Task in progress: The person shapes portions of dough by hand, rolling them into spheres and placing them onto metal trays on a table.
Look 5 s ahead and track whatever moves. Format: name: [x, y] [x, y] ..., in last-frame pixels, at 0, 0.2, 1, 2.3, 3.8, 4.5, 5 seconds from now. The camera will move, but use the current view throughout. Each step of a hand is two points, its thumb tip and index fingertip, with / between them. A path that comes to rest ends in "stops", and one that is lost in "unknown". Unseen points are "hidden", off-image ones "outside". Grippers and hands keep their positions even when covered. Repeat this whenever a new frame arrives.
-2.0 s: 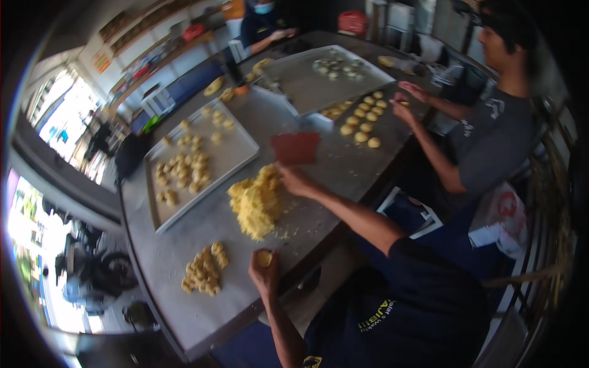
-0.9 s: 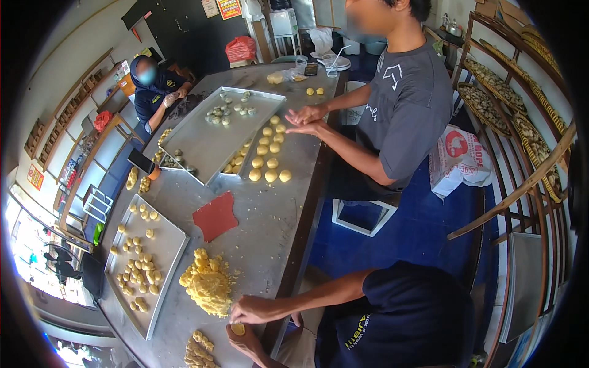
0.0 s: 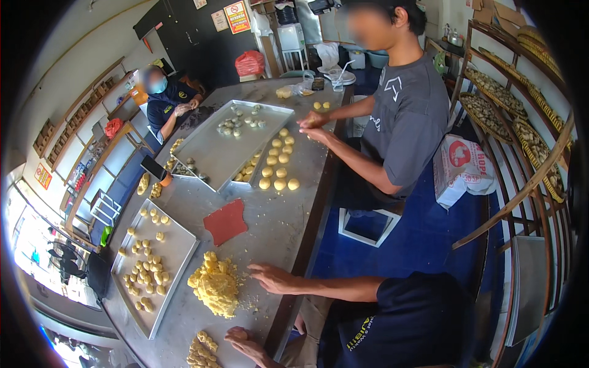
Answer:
small yellow dough piece: hidden hidden hidden hidden hidden [207, 332] [242, 336]
left hand: [227, 334]/[240, 329] [231, 328]/[239, 325] [234, 344]/[236, 344] [200, 335]/[183, 333] [238, 339]/[229, 338] [229, 322]/[216, 320] [246, 340]/[235, 339]
right hand: [260, 279]/[251, 275] [259, 279]/[252, 274] [262, 280]/[256, 276] [192, 257]/[194, 257] [259, 278]/[246, 263] [265, 272]/[253, 266] [278, 270]/[265, 266]

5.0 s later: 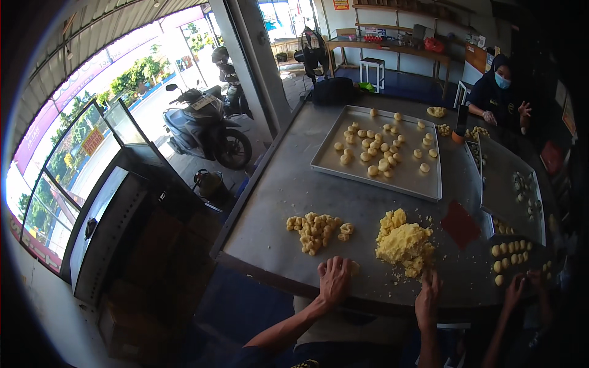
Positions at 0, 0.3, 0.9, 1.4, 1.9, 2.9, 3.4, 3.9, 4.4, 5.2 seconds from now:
small yellow dough piece: [353, 267] [353, 268] [346, 265] [343, 265] [365, 271] [406, 265] [374, 266] hidden hidden [367, 264]
left hand: [350, 272]/[348, 260] [346, 270]/[347, 261] [344, 264]/[343, 262] [342, 262]/[340, 260] [363, 266]/[363, 264] [402, 268]/[400, 268] [376, 272]/[371, 265] [376, 273]/[374, 267] [376, 272]/[372, 268] [379, 273]/[373, 262]
right hand: [425, 288]/[428, 275] [429, 277]/[429, 270] [433, 288]/[427, 277] [440, 278]/[434, 273] [435, 284]/[432, 274] [408, 277]/[408, 266] [381, 275]/[380, 268] [377, 277]/[378, 262] [366, 268]/[377, 247] [413, 272]/[414, 266]

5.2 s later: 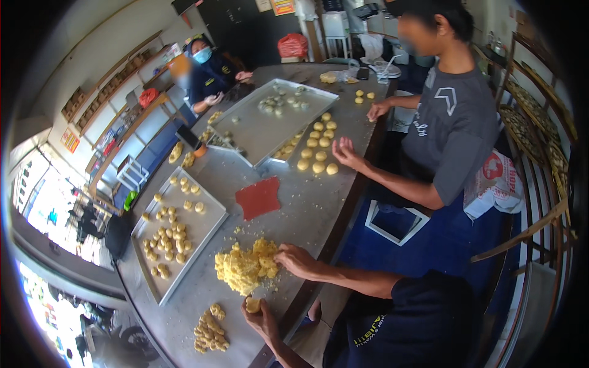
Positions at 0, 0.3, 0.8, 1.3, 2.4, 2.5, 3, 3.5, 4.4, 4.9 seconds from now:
small yellow dough piece: [252, 305] [256, 306] hidden hidden hidden [251, 325] hidden hidden [225, 315] [225, 315]
left hand: [265, 298]/[253, 298] [269, 296]/[258, 298] [275, 295]/[270, 294] [247, 301]/[256, 297] [251, 322]/[247, 321] [246, 321]/[245, 322] [248, 317]/[242, 315] [216, 298]/[205, 292] [220, 302]/[217, 303] [235, 317]/[223, 310]
right hand: [281, 262]/[276, 259] [284, 264]/[277, 262] [269, 291]/[249, 278] [258, 261]/[251, 248] [282, 262]/[271, 250] [280, 258]/[273, 251] [277, 269]/[265, 246] [277, 256]/[266, 248] [288, 249]/[273, 242] [295, 238]/[280, 232]

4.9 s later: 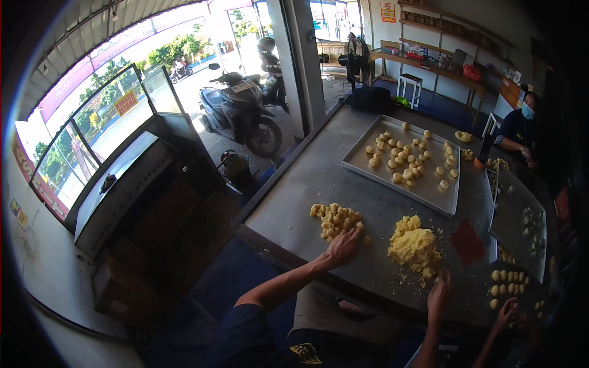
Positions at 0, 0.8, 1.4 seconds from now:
left hand: [356, 243]/[361, 230] [384, 259]/[384, 242] [361, 261]/[361, 255]
right hand: [437, 286]/[442, 271] [437, 285]/[442, 276] [427, 306]/[427, 290]

